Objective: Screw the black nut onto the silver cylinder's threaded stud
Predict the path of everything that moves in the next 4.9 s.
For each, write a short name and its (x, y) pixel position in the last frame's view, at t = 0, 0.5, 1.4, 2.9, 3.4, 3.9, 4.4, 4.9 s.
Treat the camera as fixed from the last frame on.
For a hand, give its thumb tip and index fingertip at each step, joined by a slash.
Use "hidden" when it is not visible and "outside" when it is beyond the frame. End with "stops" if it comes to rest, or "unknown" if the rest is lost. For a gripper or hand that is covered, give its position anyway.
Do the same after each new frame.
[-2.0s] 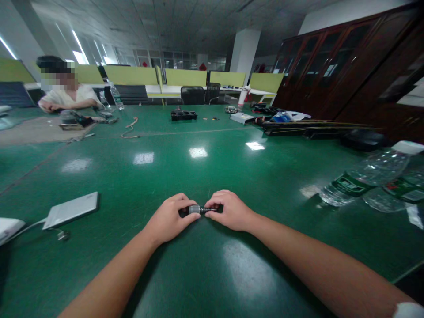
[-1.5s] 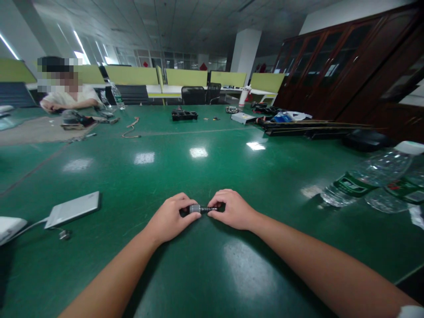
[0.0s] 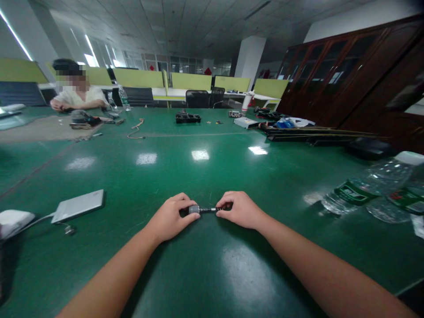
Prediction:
black nut: (217, 209) (206, 212) (206, 214) (210, 213) (212, 212) (215, 213) (219, 210) (210, 212)
right hand: (218, 213)/(216, 211) (208, 217)/(205, 212) (208, 218)/(205, 214) (212, 218)/(211, 215) (213, 217)/(212, 214) (216, 216)/(214, 213) (220, 215)/(218, 212) (212, 216)/(209, 212)

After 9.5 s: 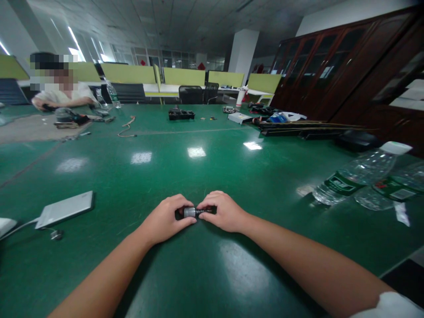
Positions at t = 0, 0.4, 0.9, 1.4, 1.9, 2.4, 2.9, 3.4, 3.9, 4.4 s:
black nut: (198, 212) (198, 212) (199, 212) (200, 212) (201, 212) (203, 211) (204, 210) (207, 209) (212, 206) (207, 208)
right hand: (199, 216)/(196, 212) (198, 217)/(196, 213) (199, 217)/(197, 214) (201, 218)/(199, 214) (203, 217)/(200, 214) (205, 216)/(202, 213) (205, 216)/(204, 212) (208, 214)/(207, 211) (214, 209)/(212, 207) (207, 211)/(205, 208)

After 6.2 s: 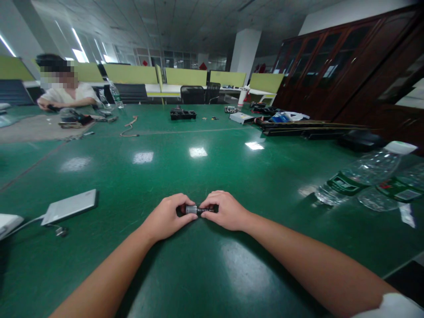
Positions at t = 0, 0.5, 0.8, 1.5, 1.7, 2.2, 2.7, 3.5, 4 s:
black nut: (200, 210) (201, 211) (203, 211) (207, 210) (210, 210) (213, 209) (203, 209) (199, 211) (200, 211)
right hand: (201, 214)/(199, 211) (203, 215)/(201, 212) (206, 215)/(203, 212) (209, 214)/(208, 211) (212, 214)/(210, 211) (214, 213)/(211, 210) (206, 214)/(202, 209) (199, 216)/(197, 212) (201, 215)/(199, 212)

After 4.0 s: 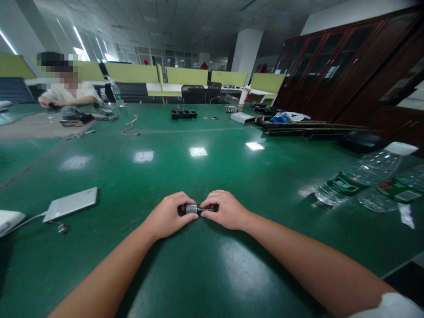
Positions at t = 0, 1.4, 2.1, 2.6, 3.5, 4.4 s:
black nut: (200, 210) (208, 209) (210, 207) (200, 210) (201, 210) (204, 210)
right hand: (202, 214)/(199, 211) (210, 212)/(207, 210) (212, 212)/(207, 206) (201, 216)/(198, 211) (203, 214)/(200, 211) (205, 214)/(202, 211)

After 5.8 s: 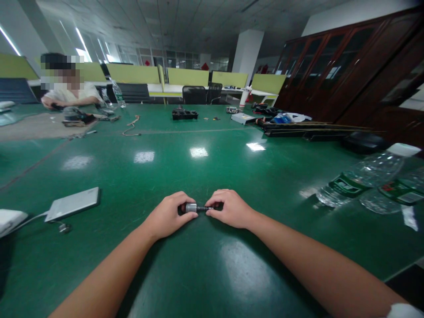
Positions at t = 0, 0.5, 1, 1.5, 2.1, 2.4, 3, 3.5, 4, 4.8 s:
black nut: (206, 208) (215, 204) (210, 206) (200, 210) (200, 209) (200, 209) (202, 209) (202, 209) (204, 209) (206, 207)
right hand: (207, 212)/(205, 210) (217, 207)/(214, 204) (211, 210)/(208, 206) (203, 214)/(199, 210) (202, 213)/(198, 210) (203, 214)/(198, 210) (205, 213)/(201, 209) (204, 214)/(201, 210) (205, 212)/(202, 210) (208, 211)/(205, 209)

